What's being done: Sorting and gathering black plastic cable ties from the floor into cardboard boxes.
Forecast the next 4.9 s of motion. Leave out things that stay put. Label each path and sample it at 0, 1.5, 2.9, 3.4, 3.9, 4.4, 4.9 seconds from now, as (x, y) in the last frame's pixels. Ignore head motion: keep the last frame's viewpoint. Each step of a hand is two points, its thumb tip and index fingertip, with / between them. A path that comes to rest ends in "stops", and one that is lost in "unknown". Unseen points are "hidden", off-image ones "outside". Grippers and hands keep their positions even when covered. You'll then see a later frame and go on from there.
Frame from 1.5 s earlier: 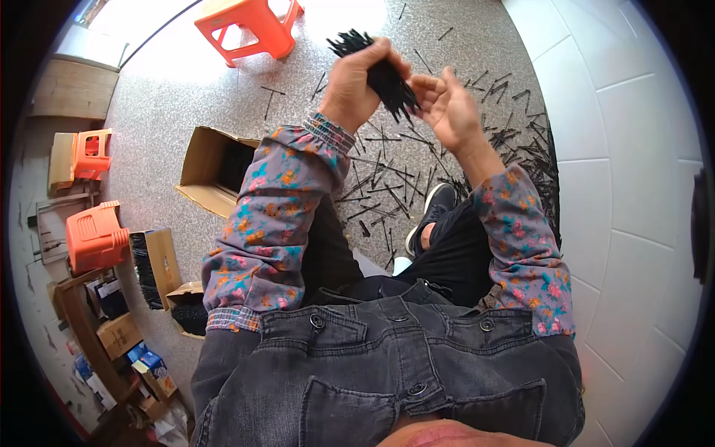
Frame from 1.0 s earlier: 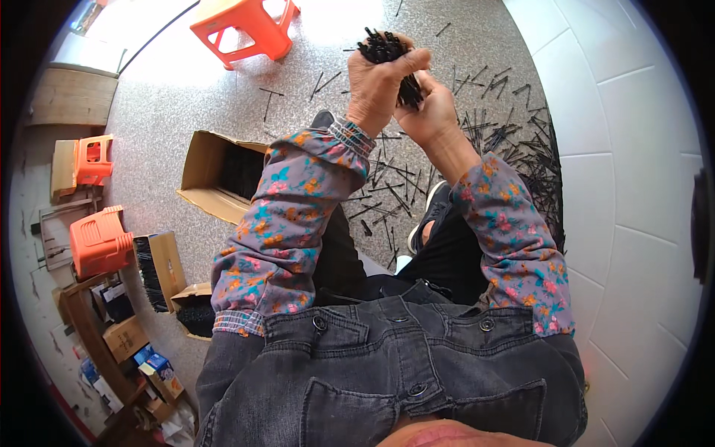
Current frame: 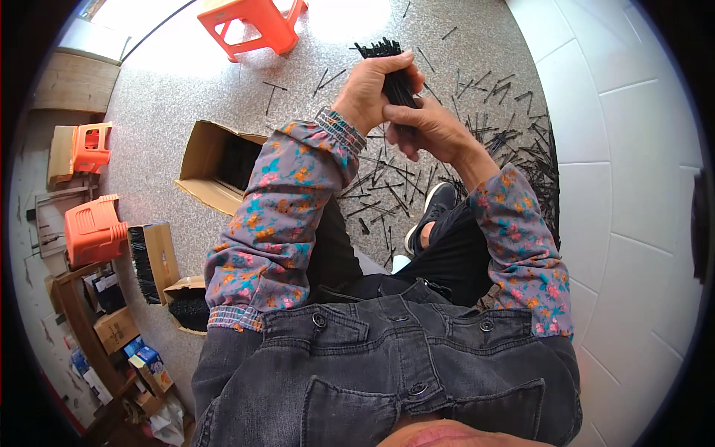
bundle of black cable ties: (395, 85) (252, 149) hidden hidden hidden hidden hidden
left hand: (407, 52)/(411, 65) (260, 156)/(247, 158) (284, 192)/(270, 173) (271, 188)/(253, 172) (253, 167)/(236, 157) (241, 167)/(236, 164) (328, 37)/(322, 17)
right hand: (393, 102)/(389, 117) (405, 108)/(401, 114) (404, 113)/(402, 120) (406, 114)/(403, 122) (402, 119)/(401, 126) (409, 113)/(407, 120) (450, 83)/(447, 87)

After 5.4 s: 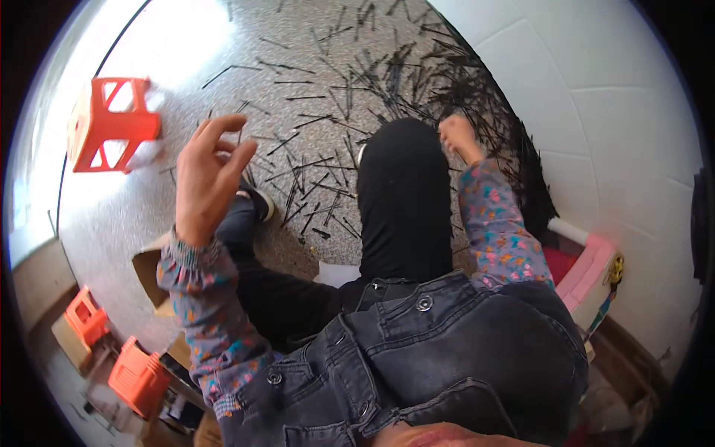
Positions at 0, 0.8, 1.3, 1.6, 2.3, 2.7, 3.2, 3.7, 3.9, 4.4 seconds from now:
bundle of black cable ties: hidden hidden hidden hidden (383, 118) (380, 117) (414, 95) (313, 33) (226, 92) (222, 96)
left hand: (250, 148)/(244, 126) (271, 172)/(267, 139) (278, 182)/(276, 149) (276, 186)/(271, 154) (275, 198)/(269, 163) (281, 198)/(277, 160) (285, 187)/(277, 156) (268, 98)/(246, 84) (226, 66)/(244, 57) (213, 65)/(235, 66)
right hand: (436, 123)/(437, 128) (442, 93)/(465, 92) (422, 118)/(429, 117) (425, 139)/(442, 136) (371, 140)/(400, 121) (374, 141)/(397, 124) (414, 115)/(427, 99) (307, 48)/(300, 34) (234, 95)/(219, 78) (225, 114)/(210, 75)

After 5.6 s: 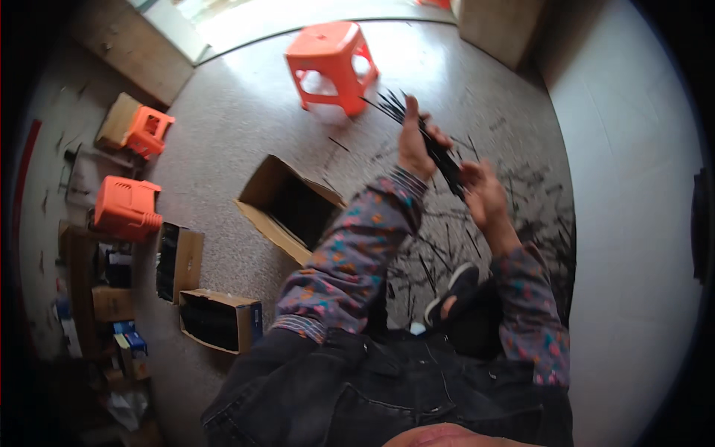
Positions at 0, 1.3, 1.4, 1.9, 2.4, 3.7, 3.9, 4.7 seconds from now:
bundle of black cable ties: (432, 149) (464, 160) (462, 157) (457, 159) (467, 161) (495, 161) (497, 162) (501, 161)
small bunch of black cable ties: hidden hidden hidden hidden hidden hidden (422, 118) (442, 146)
left hand: (410, 99)/(428, 118) (481, 148)/(479, 152) (478, 145)/(478, 151) (476, 141)/(477, 149) (476, 151)/(476, 150) (444, 123)/(451, 121) (416, 107)/(424, 109) (467, 151)/(463, 151)
right hand: (485, 162)/(465, 164) (488, 164)/(463, 150) (492, 160)/(465, 147) (468, 168)/(447, 171) (461, 178)/(457, 185) (488, 158)/(483, 168) (490, 158)/(484, 169) (489, 158)/(484, 162)

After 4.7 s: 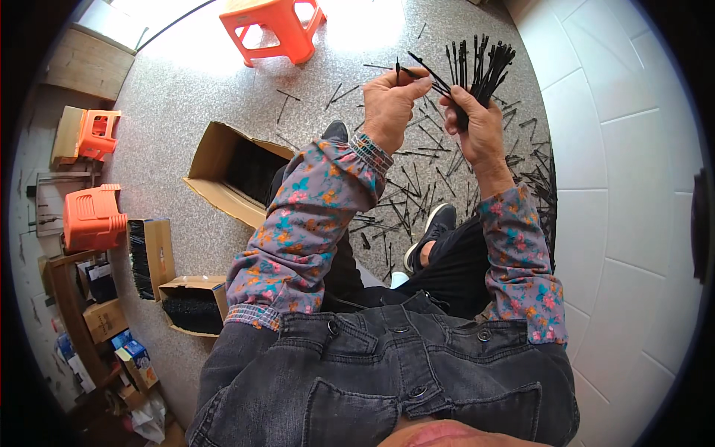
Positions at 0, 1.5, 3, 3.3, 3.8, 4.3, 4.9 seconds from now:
bundle of black cable ties: (471, 92) (473, 91) (456, 92) (456, 93) (446, 101) (444, 98) (455, 97)
small bunch of black cable ties: (398, 78) (352, 62) (385, 79) (353, 71) (371, 60) (372, 63) (367, 72)
left hand: (429, 81)/(425, 81) (366, 38)/(371, 46) (421, 74)/(408, 84) (379, 47)/(374, 64) (395, 40)/(398, 57) (402, 66)/(400, 76) (394, 81)/(394, 86)
right hand: (457, 89)/(451, 93) (459, 90)/(453, 98) (438, 104)/(440, 114) (441, 102)/(439, 111) (432, 117)/(437, 126) (430, 120)/(438, 129) (440, 111)/(431, 107)

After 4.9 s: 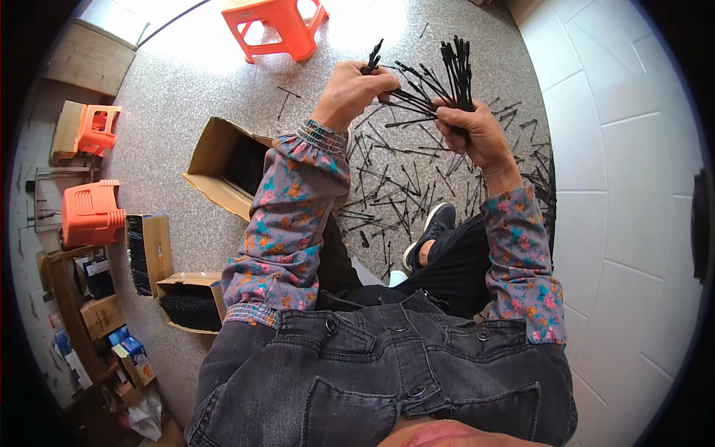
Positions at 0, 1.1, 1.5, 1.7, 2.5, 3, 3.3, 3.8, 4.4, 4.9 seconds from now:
bundle of black cable ties: (458, 96) (451, 102) (449, 102) (445, 103) (446, 106) (450, 102) (452, 107) (450, 101) (438, 104) (434, 111)
small bunch of black cable ties: (370, 69) (365, 75) (392, 87) (391, 87) (358, 74) (349, 70) (360, 90) (377, 89) (352, 69) (379, 65)
left hand: (397, 78)/(397, 84) (382, 49)/(388, 52) (425, 86)/(433, 87) (429, 87)/(427, 90) (367, 40)/(374, 53) (330, 39)/(343, 45) (332, 47)/(346, 64) (371, 56)/(376, 87) (369, 42)/(373, 55) (414, 76)/(410, 79)
right hand: (442, 109)/(433, 105) (438, 118)/(429, 118) (441, 125)/(432, 128) (437, 125)/(430, 130) (437, 123)/(427, 125) (440, 122)/(430, 122) (446, 122)/(433, 123) (442, 117)/(428, 120) (425, 123)/(425, 130) (425, 129)/(424, 137)

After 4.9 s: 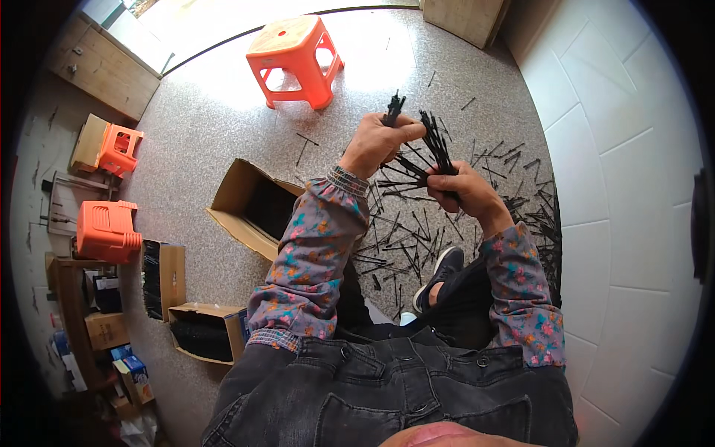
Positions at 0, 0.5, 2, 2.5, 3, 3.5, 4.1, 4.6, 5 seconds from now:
bundle of black cable ties: (439, 161) (441, 156) (442, 154) (443, 154) (443, 155) (446, 158) (441, 174) (440, 174) (452, 176)
small bunch of black cable ties: (391, 121) (388, 120) (379, 120) (361, 121) (381, 121) (336, 115) (400, 128) (391, 121) (347, 118)
left hand: (421, 130)/(418, 133) (411, 126)/(406, 134) (407, 116)/(410, 129) (374, 93)/(381, 105) (402, 106)/(405, 119) (344, 84)/(351, 96) (422, 126)/(443, 131) (414, 112)/(421, 124) (342, 78)/(355, 92)
right hand: (432, 179)/(431, 185) (435, 172)/(429, 177) (436, 166)/(426, 172) (436, 166)/(429, 172) (434, 167)/(426, 173) (441, 174)/(428, 181) (435, 188)/(422, 199) (433, 185)/(420, 197) (452, 176)/(437, 185)

